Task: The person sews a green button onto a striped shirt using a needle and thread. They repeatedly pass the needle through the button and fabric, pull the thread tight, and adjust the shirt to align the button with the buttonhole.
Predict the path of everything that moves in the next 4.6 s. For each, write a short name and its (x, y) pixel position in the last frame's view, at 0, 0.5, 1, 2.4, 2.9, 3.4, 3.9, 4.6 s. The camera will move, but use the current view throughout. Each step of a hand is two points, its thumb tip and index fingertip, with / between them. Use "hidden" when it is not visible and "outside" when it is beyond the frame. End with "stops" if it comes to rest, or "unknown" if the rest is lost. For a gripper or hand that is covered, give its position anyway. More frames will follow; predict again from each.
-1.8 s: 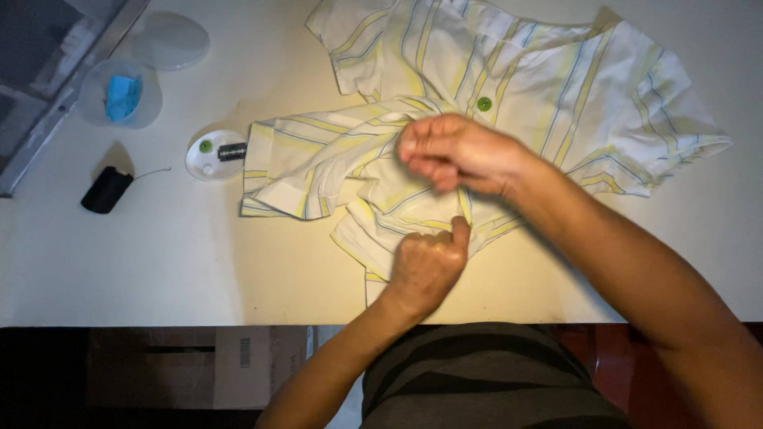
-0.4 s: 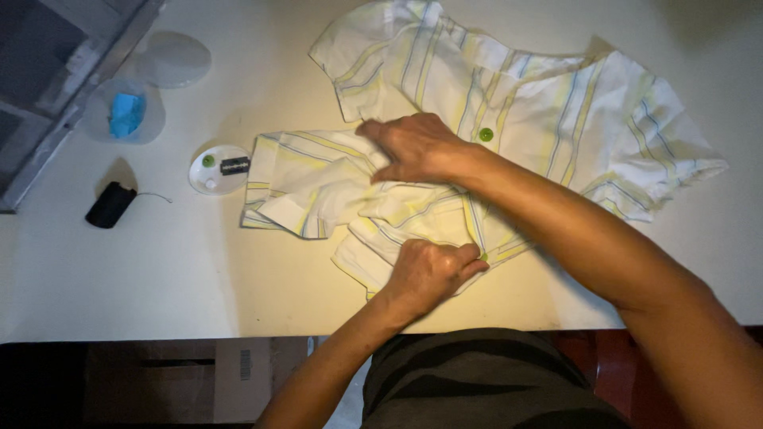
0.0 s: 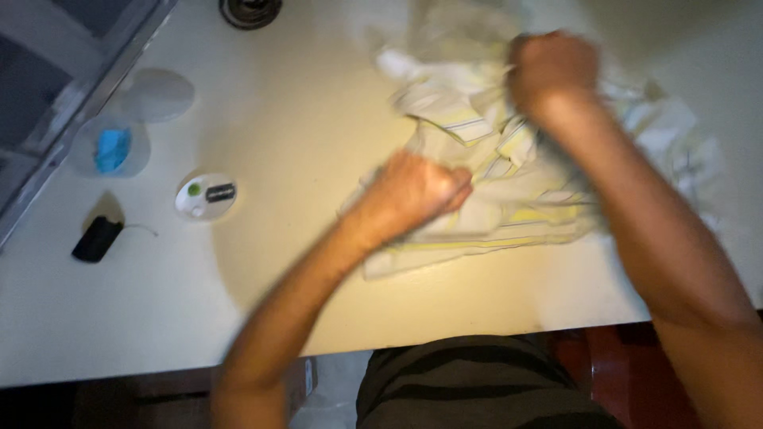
white shirt with yellow and blue stripes: (519, 155) (562, 154) (543, 160) (531, 170) (471, 180) (470, 163) stops
sewing needle with thread: hidden hidden hidden (428, 153) (502, 177) (470, 197) (470, 194) (471, 203)
green button: (464, 234) (455, 208) (446, 183) hidden hidden hidden hidden hidden
left hand: (466, 191)/(449, 188) (461, 184)/(457, 175) (453, 173)/(441, 174) (397, 171)/(399, 173) (442, 198)/(444, 202) (461, 208)/(466, 214) stops
right hand: (517, 74)/(524, 67) (484, 186)/(470, 165) (454, 183)/(454, 177) (451, 185)/(446, 156) (527, 185)/(515, 179) (477, 196)/(475, 192) (477, 194)/(476, 191) (476, 212)/(481, 198)

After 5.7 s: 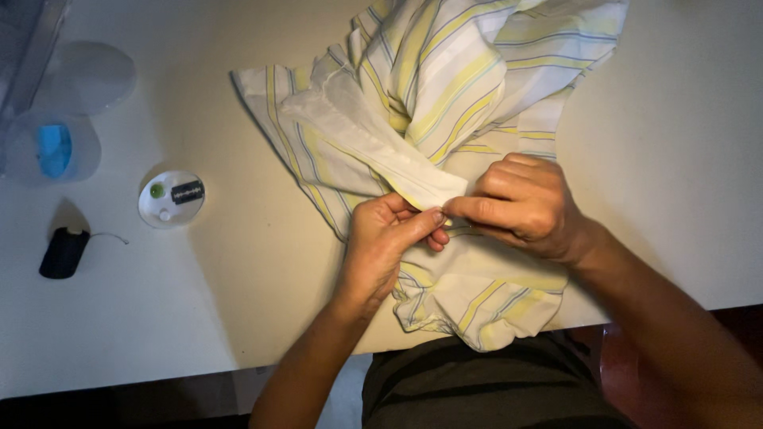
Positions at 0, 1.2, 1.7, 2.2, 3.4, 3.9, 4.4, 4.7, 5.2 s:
white shirt with yellow and blue stripes: (447, 143) (435, 140) (428, 141) (432, 139) (417, 156) (415, 146) (443, 135) (460, 146) (455, 170)
sewing needle with thread: (444, 211) (439, 200) (468, 188) (458, 194) (470, 320) (459, 374) (478, 382) (497, 248) (468, 220)
left hand: (437, 212)/(442, 209) (425, 199)/(433, 198) (419, 191)/(426, 194) (421, 195)/(428, 197) (411, 164)/(408, 164) (413, 152)/(407, 158) (425, 150)/(422, 150) (431, 179)/(434, 179) (446, 211)/(449, 215)
right hand: (459, 224)/(451, 206) (449, 203)/(457, 196) (477, 188)/(481, 182) (463, 218)/(474, 192) (478, 317)/(476, 315) (472, 384)/(464, 371) (496, 395)/(489, 385) (528, 271)/(518, 252) (489, 230)/(482, 219)

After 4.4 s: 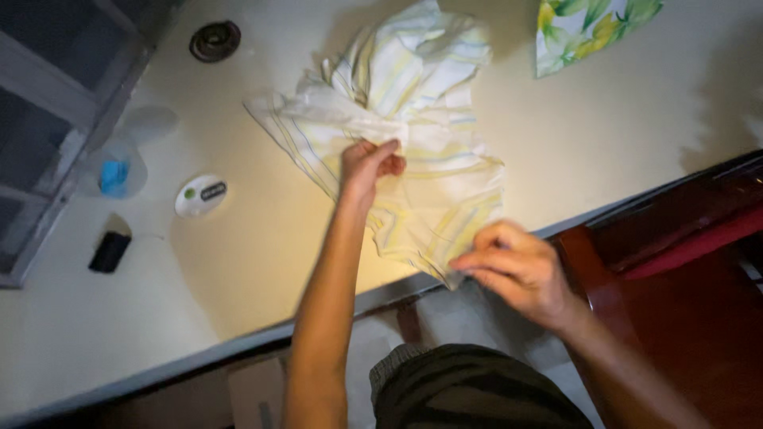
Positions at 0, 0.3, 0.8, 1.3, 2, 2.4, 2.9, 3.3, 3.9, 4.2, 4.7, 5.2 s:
sewing needle with thread: (452, 265) (441, 158) (422, 154) (420, 157) (417, 154) (415, 155) (423, 164) (422, 169) (421, 169) (419, 165) (405, 151) (409, 128)
left hand: (394, 142)/(393, 146) (398, 148)/(402, 152) (408, 155)/(412, 163) (406, 160)/(410, 166) (405, 161)/(410, 165) (406, 161)/(408, 165) (408, 165)/(412, 168) (409, 167)/(414, 169) (412, 170)/(412, 170) (417, 173)/(413, 179) (416, 176)/(412, 183) (402, 172)/(404, 174)
right hand: (468, 274)/(459, 262) (465, 170)/(454, 157) (437, 158)/(430, 149) (439, 162)/(427, 150) (438, 161)/(423, 149) (436, 162)/(420, 150) (433, 164)/(430, 158) (432, 171)/(431, 166) (427, 169)/(433, 160) (425, 162)/(426, 154) (412, 159)/(412, 151) (424, 131)/(413, 117)

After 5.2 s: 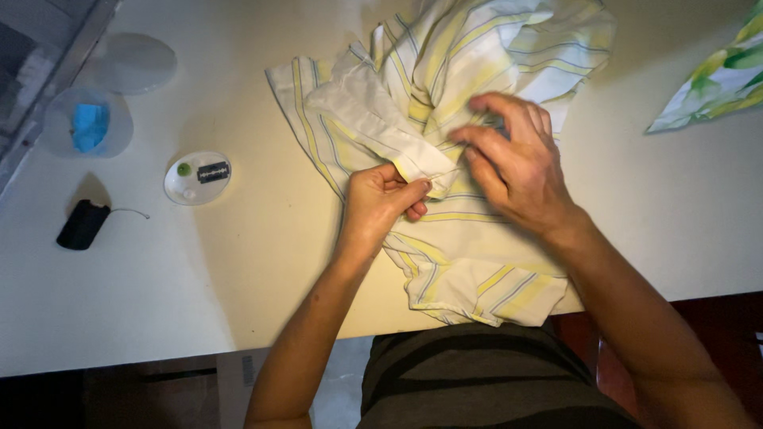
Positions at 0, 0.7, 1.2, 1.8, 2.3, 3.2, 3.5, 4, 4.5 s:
white shirt with yellow and blue stripes: (447, 143) (449, 141) (450, 141) (446, 142) (451, 142) (458, 148) (457, 147) (452, 133) (458, 127)
sewing needle with thread: (449, 143) (450, 165) (454, 166) (470, 141) hidden hidden hidden hidden (438, 161)
left hand: (426, 182)/(427, 182) (426, 177)/(426, 185) (425, 176)/(428, 178) (428, 178)/(428, 184) (429, 171)/(430, 178) (426, 152)/(432, 158) (426, 145)/(433, 150) (434, 175)/(440, 166) (429, 166)/(439, 171)
right hand: (468, 150)/(459, 132) (464, 164)/(461, 155) (466, 170)/(463, 161) (479, 135)/(474, 135) (442, 184)/(453, 162) (464, 170)/(453, 172) (460, 171)/(450, 171) (450, 149)/(456, 141) (438, 168)/(446, 154)

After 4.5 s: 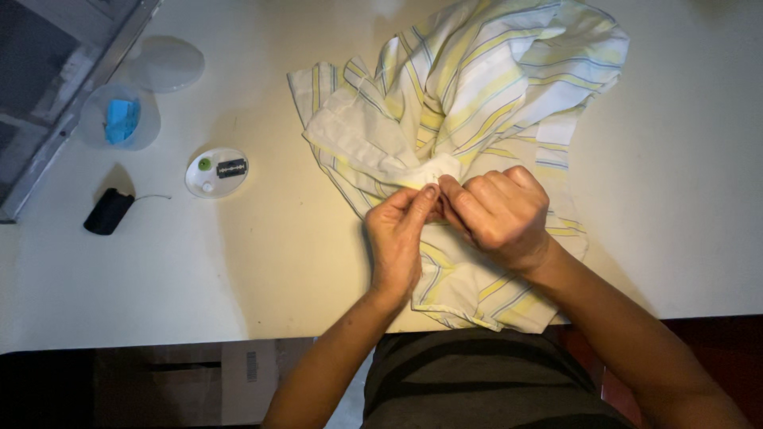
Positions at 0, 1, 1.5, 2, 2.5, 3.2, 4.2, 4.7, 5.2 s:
white shirt with yellow and blue stripes: (459, 153) (458, 156) (456, 172) (454, 166) (454, 166) (455, 175) (452, 166) stops
sewing needle with thread: (439, 186) (448, 158) (446, 198) (464, 332) (485, 363) (432, 405) (438, 187) stops
left hand: (430, 189)/(440, 194) (426, 184)/(429, 178) (416, 174)/(417, 170) (390, 153)/(392, 153) (396, 153)/(395, 151) (410, 172)/(412, 172) (426, 190)/(431, 192) stops
right hand: (439, 193)/(446, 179) (473, 161)/(460, 152) (453, 199)/(457, 190) (481, 336)/(469, 331) (507, 362)/(492, 354) (469, 422)/(436, 397) (459, 201)/(448, 186) (461, 201)/(448, 184) (456, 197)/(451, 189)

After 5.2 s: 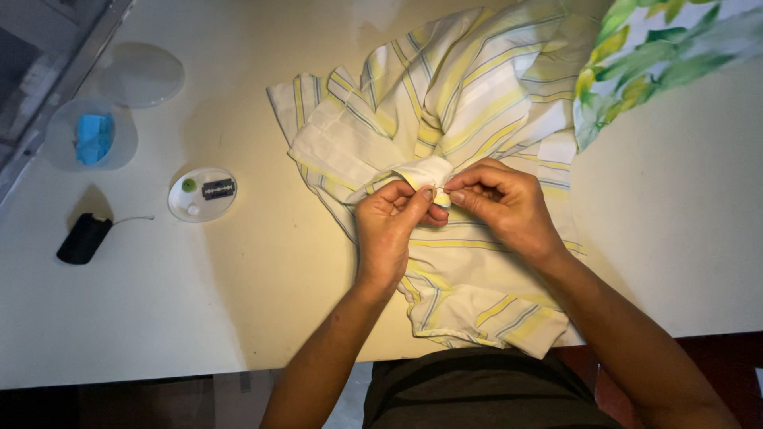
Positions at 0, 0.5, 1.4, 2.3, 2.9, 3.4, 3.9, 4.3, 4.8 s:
white shirt with yellow and blue stripes: (451, 162) (447, 160) (452, 165) (452, 163) (451, 164) (454, 167) (453, 166) (452, 170) (462, 201)
sewing needle with thread: (442, 188) (444, 190) (463, 163) (454, 171) (442, 190) (433, 207) hidden hidden hidden
left hand: (426, 190)/(431, 197) (435, 193)/(436, 197) (428, 187)/(429, 197) (427, 188)/(428, 196) (414, 180)/(428, 190) (421, 183)/(427, 187) (429, 192)/(426, 180) (403, 181)/(403, 175) (381, 159)/(375, 172)
right hand: (455, 196)/(450, 188) (453, 190)/(455, 179) (476, 175)/(475, 152) (466, 171)/(463, 169) (441, 205)/(456, 183) (437, 219)/(441, 210) (434, 181)/(440, 181) (438, 200)/(438, 177) (438, 178)/(437, 163)

